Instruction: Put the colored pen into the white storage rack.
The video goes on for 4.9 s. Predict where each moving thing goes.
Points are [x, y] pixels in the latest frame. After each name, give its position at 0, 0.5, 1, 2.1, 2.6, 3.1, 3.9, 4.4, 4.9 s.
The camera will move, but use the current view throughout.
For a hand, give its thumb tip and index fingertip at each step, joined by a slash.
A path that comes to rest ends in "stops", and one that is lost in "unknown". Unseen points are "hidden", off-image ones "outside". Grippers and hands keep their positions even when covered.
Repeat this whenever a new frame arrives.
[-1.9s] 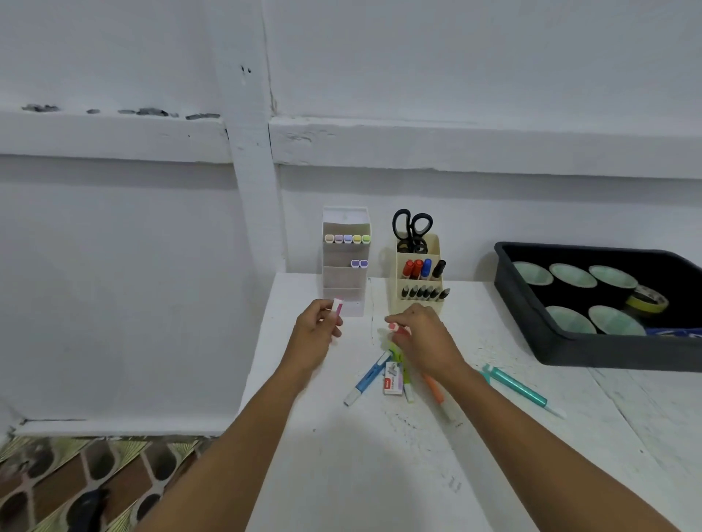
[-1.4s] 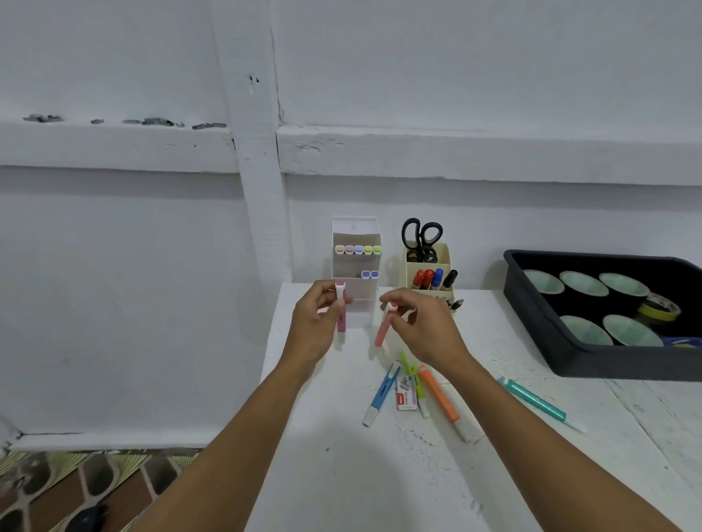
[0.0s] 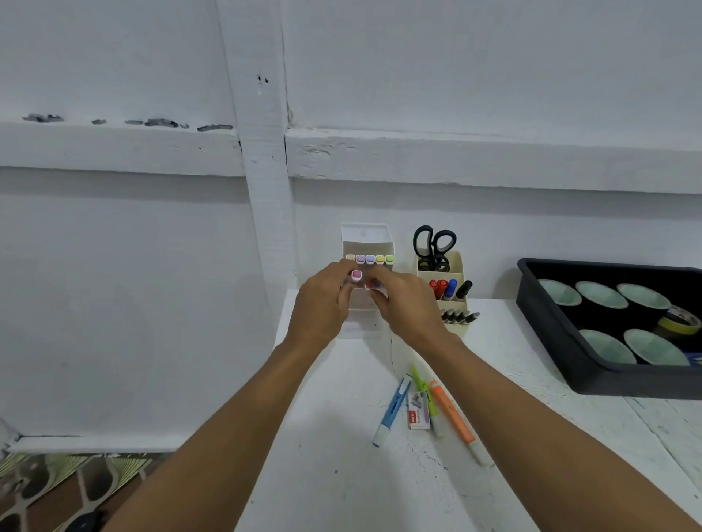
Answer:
blue highlighter pen: [392, 410] [392, 410] [392, 410] [407, 380] [391, 371] [358, 300] [373, 305] stops
teal highlighter pen: [573, 432] [573, 432] [573, 432] [498, 399] [445, 380] [398, 300] [383, 308] stops
left hand: [354, 276]/[358, 258] [350, 293]/[355, 277] [346, 305]/[356, 272] [400, 382]/[403, 378] [386, 371]/[389, 367] [360, 303]/[356, 287] [371, 317]/[364, 296] [371, 319]/[376, 298] [384, 352]/[372, 322]
right hand: [371, 287]/[367, 275] [397, 301]/[378, 273] [397, 307]/[379, 277] [491, 405]/[478, 381] [443, 351]/[434, 332] [395, 301]/[390, 286] [394, 316]/[379, 300] [405, 331]/[389, 301] [425, 348]/[403, 330]

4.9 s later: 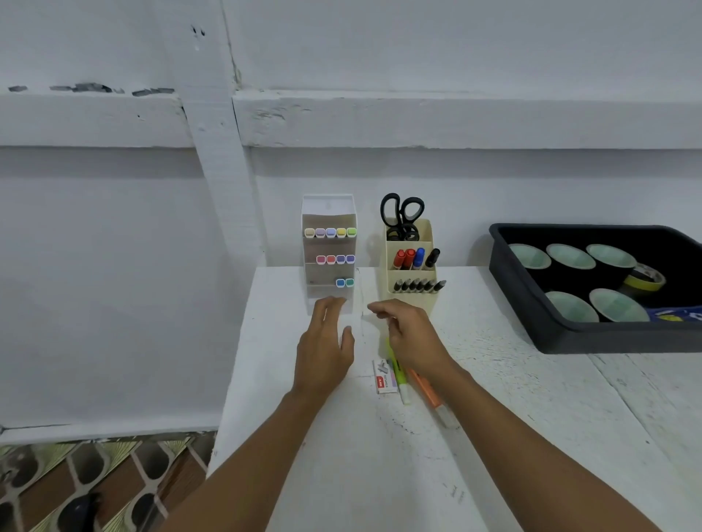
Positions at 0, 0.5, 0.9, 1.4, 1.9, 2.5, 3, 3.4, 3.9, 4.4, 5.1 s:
lime green highlighter pen: [398, 373] [398, 372] [388, 372] [379, 363] [345, 318] [327, 278] [331, 284] stops
orange highlighter pen: [431, 395] [429, 390] [441, 382] [446, 375] [405, 367] [399, 368] [398, 368] [384, 346] [362, 322] [335, 311] [307, 279]
left hand: [352, 325]/[339, 296] [407, 369]/[396, 327] [380, 357]/[374, 326] [371, 348]/[364, 325] [339, 316]/[336, 295] [331, 283]/[324, 262] [330, 301]/[332, 274] [355, 322]/[353, 316] [342, 298]/[345, 295] [320, 293]/[315, 289] [300, 270]/[295, 259]
right hand: [394, 319]/[372, 302] [416, 378]/[414, 350] [425, 358]/[426, 357] [429, 361]/[431, 330] [388, 354]/[387, 322] [383, 354]/[384, 326] [381, 355]/[384, 326] [368, 362]/[377, 350] [372, 341]/[368, 336] [379, 343]/[372, 342] [377, 343]/[366, 347]

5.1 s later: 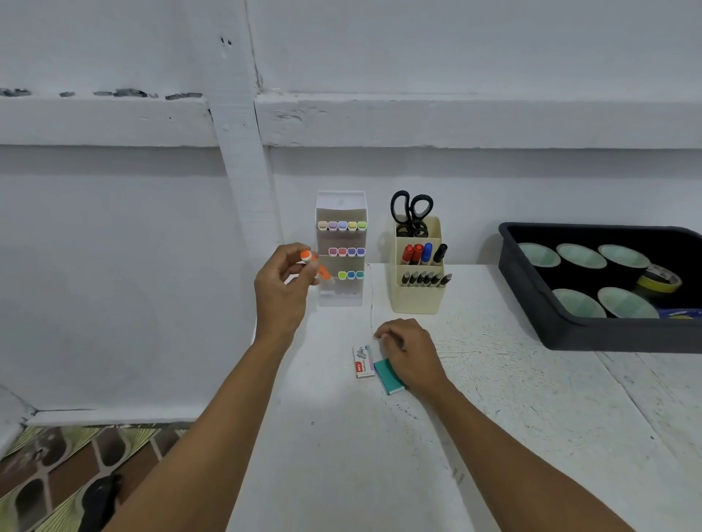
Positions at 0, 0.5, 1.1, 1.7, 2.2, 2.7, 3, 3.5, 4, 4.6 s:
orange highlighter pen: [319, 268] [333, 276] stops
small white and red box: [363, 361] [363, 361] [363, 361] [360, 352] [358, 349] [359, 349] [356, 346] [345, 327] [342, 296] [328, 286]
small teal and blue box: [388, 377] [388, 377] [388, 377] [392, 372] [397, 358] [396, 347] [401, 344] [398, 350] stops
left hand: [313, 259]/[308, 249] [332, 280]/[335, 266] [353, 322]/[345, 299] [369, 364]/[361, 330] [366, 361]/[357, 332] [366, 359]/[359, 334] [363, 359]/[357, 333] [351, 334]/[344, 314] [335, 316]/[339, 289] [348, 316]/[333, 287]
right hand: [385, 333]/[374, 337] [392, 333]/[380, 337] [398, 333]/[383, 334] [391, 376]/[379, 339] [385, 375]/[389, 331] [407, 346]/[405, 335] [405, 335]/[402, 332] stops

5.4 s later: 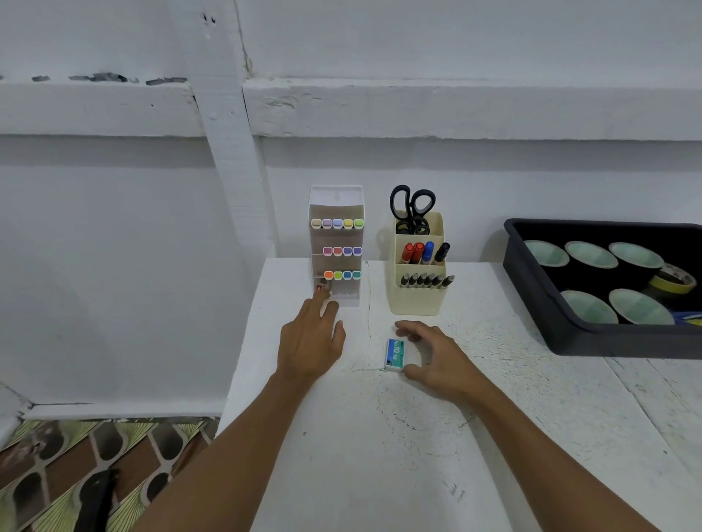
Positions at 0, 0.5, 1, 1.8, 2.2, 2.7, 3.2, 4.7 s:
small teal and blue box: [395, 353] [387, 350] [370, 339] [347, 296] [347, 287] stops
left hand: [342, 320]/[332, 298] [386, 363]/[381, 350] [364, 336]/[364, 331] [340, 311]/[341, 290] [359, 322]/[349, 292] [358, 321]/[352, 290] [360, 322]/[349, 291] [361, 321]/[346, 286]
right hand: [400, 373]/[395, 330] [415, 361]/[406, 327] [425, 360]/[403, 342] [408, 357]/[400, 340] stops

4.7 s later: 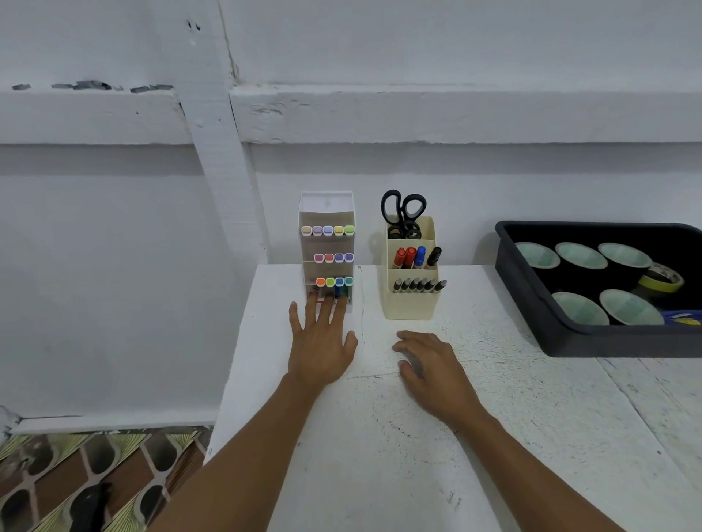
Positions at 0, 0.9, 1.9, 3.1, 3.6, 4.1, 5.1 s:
small teal and blue box: [341, 292] [323, 294] stops
white storage rack: [328, 252] [328, 252] [310, 254] [301, 254] stops
beige desk organizer: [410, 269] [410, 269] [410, 269] [410, 269] [401, 269] [382, 270] [383, 270]
left hand: [354, 327]/[339, 292] [319, 324]/[296, 303] [297, 309]/[286, 292] [384, 332]/[370, 301] [389, 321]/[373, 288] [374, 322]/[353, 289] [370, 334]/[353, 307]
right hand: [402, 362]/[394, 346] [365, 353]/[365, 320] [327, 319]/[339, 288] [431, 329]/[437, 318] [412, 313]/[424, 294] [396, 311]/[406, 296] [397, 314]/[406, 296]

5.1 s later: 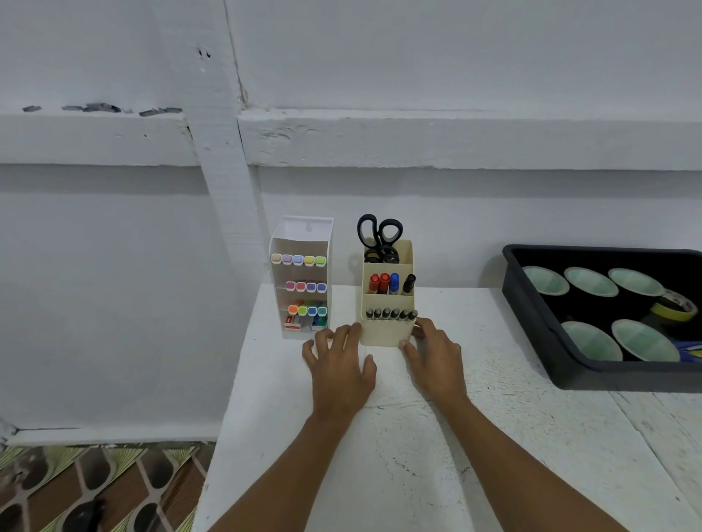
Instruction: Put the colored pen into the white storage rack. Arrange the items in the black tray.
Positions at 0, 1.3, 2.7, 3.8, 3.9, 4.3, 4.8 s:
black plastic tray: [630, 317] [630, 317] [630, 317] [630, 317] [630, 317] [592, 316] [560, 359]
left hand: [374, 361]/[357, 332] [374, 354]/[358, 323] [370, 351]/[355, 318] [535, 364]/[530, 341] [621, 375]/[605, 344] [576, 361]/[570, 358] [575, 372]/[532, 362]
right hand: [402, 340]/[411, 321] [433, 334]/[424, 305] [414, 365]/[410, 324] [639, 368]/[623, 354] [680, 365]/[664, 356] outside [632, 448]/[651, 446]

